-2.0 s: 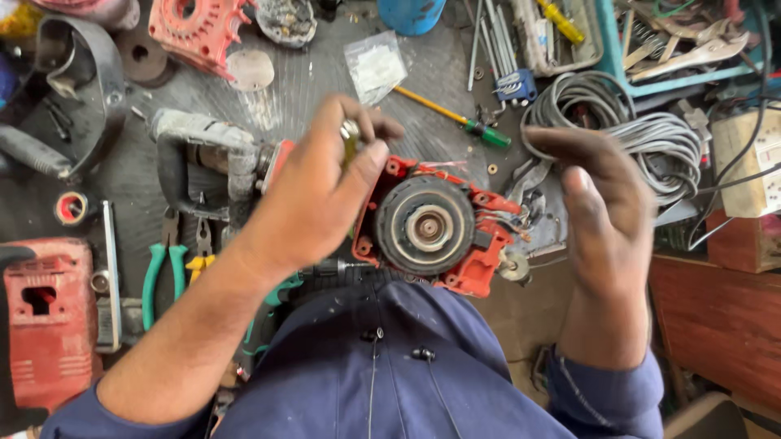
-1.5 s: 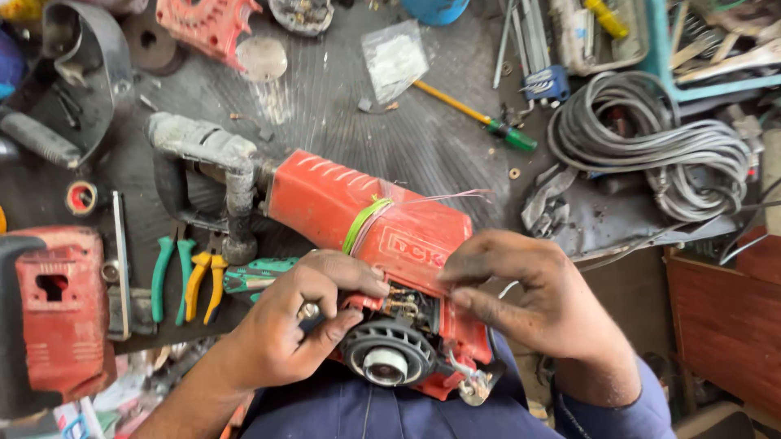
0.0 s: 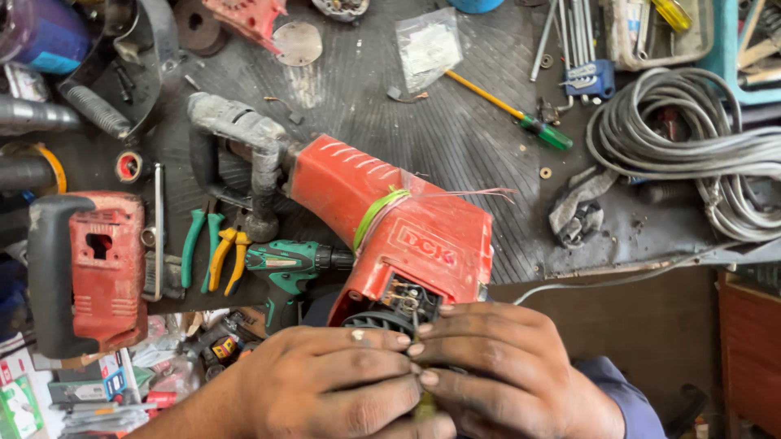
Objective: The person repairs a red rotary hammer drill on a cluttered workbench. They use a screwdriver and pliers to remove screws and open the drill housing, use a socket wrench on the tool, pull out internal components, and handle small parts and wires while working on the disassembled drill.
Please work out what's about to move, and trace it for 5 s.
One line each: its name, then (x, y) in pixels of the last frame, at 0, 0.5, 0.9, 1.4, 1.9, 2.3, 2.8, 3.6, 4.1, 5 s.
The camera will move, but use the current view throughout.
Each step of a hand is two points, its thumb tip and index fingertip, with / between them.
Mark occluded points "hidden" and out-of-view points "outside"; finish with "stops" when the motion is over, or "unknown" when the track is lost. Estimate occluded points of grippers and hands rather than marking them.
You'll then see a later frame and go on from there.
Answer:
red rotary hammer drill: (381, 215) (367, 195) (375, 187) (372, 186) (376, 189) (379, 187) (380, 188) (370, 185) (376, 178) (376, 194)
small yellow screwdriver: (423, 396) hidden hidden hidden hidden hidden hidden (453, 427) stops
left hand: (414, 411)/(430, 409) (395, 311)/(399, 290) (388, 309)/(397, 288) (392, 313)/(393, 293) (390, 321)/(394, 295) (391, 314)/(400, 290) (406, 296)/(404, 274) (391, 315)/(393, 275) (408, 307)/(407, 269) (379, 310)/(387, 291)
right hand: (433, 399)/(424, 370) (442, 371)/(421, 350) (412, 347)/(437, 361) (418, 331)/(445, 362) (415, 340)/(446, 368) (413, 343)/(437, 364) (419, 334)/(446, 360) (415, 345)/(439, 365) (416, 338)/(436, 362) (414, 350)/(438, 363)

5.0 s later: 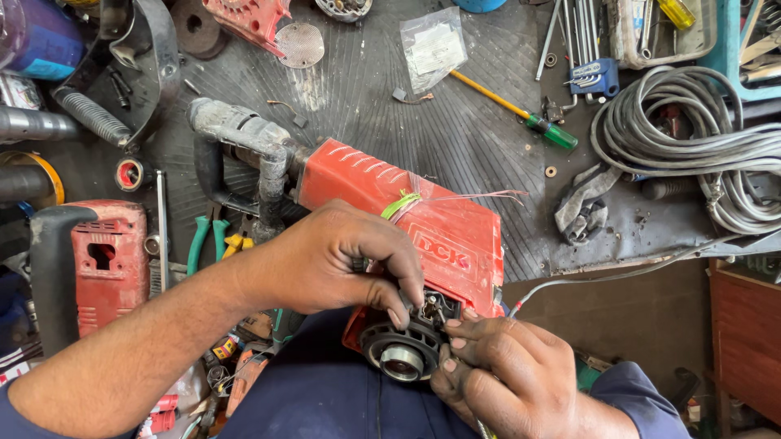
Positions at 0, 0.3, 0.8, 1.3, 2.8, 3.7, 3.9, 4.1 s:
red rotary hammer drill: (398, 205) (399, 203) (395, 209) (394, 206) (382, 191) stops
small yellow screwdriver: (483, 430) (482, 430) (486, 431) (486, 429) (497, 413) (494, 413) (498, 416) (470, 401)
left hand: (404, 321)/(411, 301) (399, 313)/(419, 297) (394, 317)/(388, 320) (421, 321)/(447, 309) (428, 312)/(416, 287) (421, 318)/(418, 293) (421, 317)/(413, 299) (429, 312)/(437, 281)
right hand: (436, 356)/(462, 370) (437, 352)/(462, 371) (438, 352)/(464, 371) (439, 347)/(468, 374) (436, 341)/(470, 360) (439, 346)/(471, 360) (444, 352)/(473, 362) (457, 397)/(475, 391)

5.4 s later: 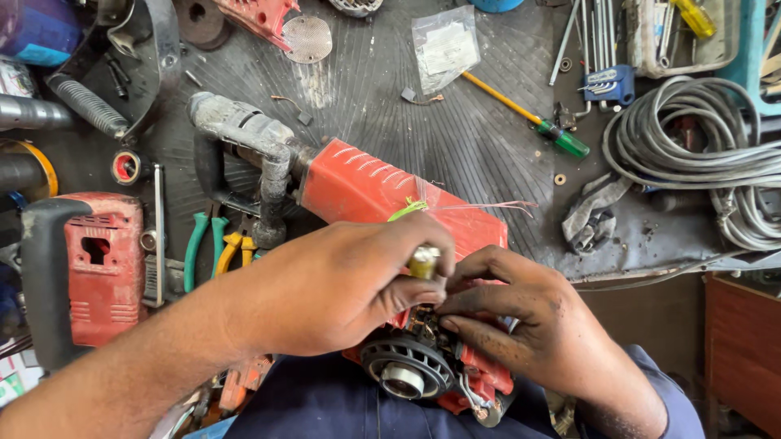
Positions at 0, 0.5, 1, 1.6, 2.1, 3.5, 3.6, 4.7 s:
red rotary hammer drill: (405, 210) (400, 225) (395, 210) (343, 255) (328, 277) (410, 283) (404, 286) (384, 296)
small yellow screwdriver: (422, 263) (421, 254) (419, 244) (267, 243) (313, 238) stops
yellow-handled long-nose pliers: (238, 245) (238, 245) (238, 245) (232, 250) (228, 253) outside outside outside
left hand: (439, 295)/(436, 262) (558, 341)/(556, 319) (442, 247)/(440, 231) (265, 264)/(248, 246) (243, 298)/(208, 247) outside/(310, 405) outside/(318, 416) outside
right hand: (454, 333)/(450, 314) (480, 322)/(474, 290) (457, 319)/(458, 302) (510, 347)/(482, 287) (535, 340)/(490, 261) (510, 411)/(428, 270) (512, 411)/(422, 275) (489, 431)/(410, 325)

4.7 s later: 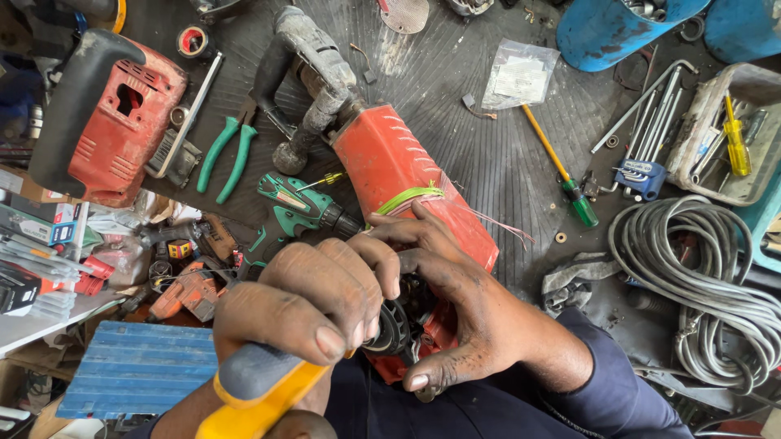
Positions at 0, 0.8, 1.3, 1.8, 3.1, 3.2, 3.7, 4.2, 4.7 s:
red rotary hammer drill: (405, 201) (407, 204) (409, 199) (414, 197) (380, 225) (383, 228) (410, 226) stops
yellow-handled long-nose pliers: (278, 384) (300, 425) (421, 308) (195, 349) outside outside outside outside (303, 409)
left hand: outside/(322, 348) outside/(351, 391) outside (185, 412)/(194, 317) outside/(353, 349) outside/(358, 348) (379, 427)/(382, 362) (461, 420)/(451, 369) (340, 407)/(340, 304)
right hand: (413, 392)/(386, 278) (402, 367)/(382, 286) (419, 321)/(409, 223) (524, 214)/(510, 220) (423, 335)/(445, 352) (417, 332)/(443, 337) (432, 303)/(439, 325) (450, 292)/(461, 309) (412, 300)/(445, 325)

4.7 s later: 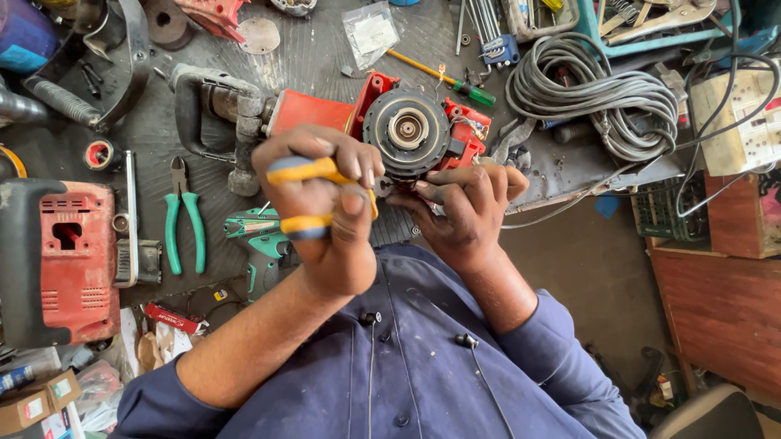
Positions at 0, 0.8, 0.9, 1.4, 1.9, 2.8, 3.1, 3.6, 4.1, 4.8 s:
red rotary hammer drill: (348, 119) (348, 119) (353, 125) (367, 105) (370, 90) (378, 62) (381, 62) (384, 42) (372, 47) (367, 43)
yellow-handled long-nose pliers: (330, 195) (326, 246) (378, 248) (391, 214) hidden hidden hidden hidden hidden hidden
small piece of dark blue tape: hidden hidden hidden hidden hidden hidden hidden hidden (482, 95) (471, 83)
left hand: (360, 203)/(321, 159) (364, 260)/(323, 207) (390, 271)/(389, 223) (393, 236)/(400, 218) (479, 121)/(489, 107) (456, 98)/(460, 64) (464, 121)/(465, 100) (479, 149)/(472, 125) (482, 99)/(476, 79) (471, 75)/(462, 58)
right hand: (392, 201)/(423, 192) (500, 140)/(505, 113) (483, 152)/(490, 119) (491, 146)/(501, 128) (509, 130)/(495, 153) (504, 144)/(495, 154) (488, 145)/(491, 154) (530, 121)/(508, 94) (491, 105)/(490, 109) (478, 93)/(488, 99)

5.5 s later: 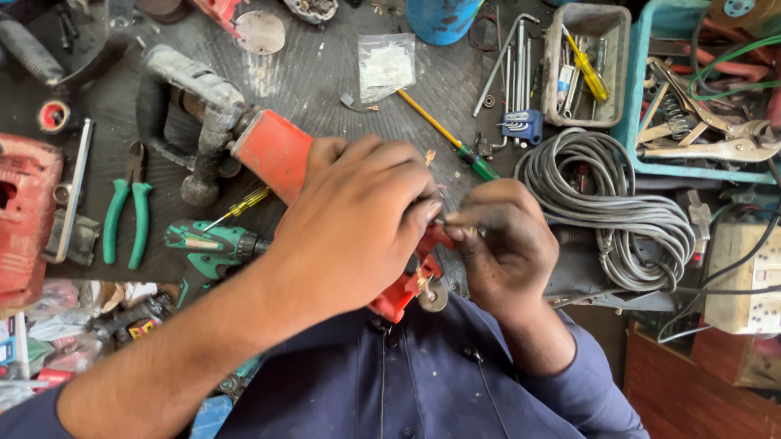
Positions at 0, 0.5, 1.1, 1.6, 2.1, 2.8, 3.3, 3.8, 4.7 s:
red rotary hammer drill: (299, 166) (303, 169) (297, 169) (293, 185) (301, 183) (297, 194) (342, 192) (298, 213) (301, 206)
small piece of dark blue tape: (439, 223) (433, 234) (468, 247) (507, 227) hidden hidden hidden hidden hidden
left hand: (433, 210)/(422, 201) (433, 259)/(419, 229) (429, 250)/(424, 238) (417, 264)/(426, 248) (432, 243)/(428, 238) (439, 275)/(447, 260) (443, 270)/(465, 246) (439, 247)/(435, 240) (436, 256)/(433, 235)
right hand: (448, 220)/(457, 211) (469, 222)/(488, 208) (472, 265)/(483, 257) (533, 216)/(532, 246) (639, 343)/(623, 318) (509, 209)/(534, 205) (462, 270)/(463, 262) (455, 261)/(457, 253) (455, 249)/(462, 195)

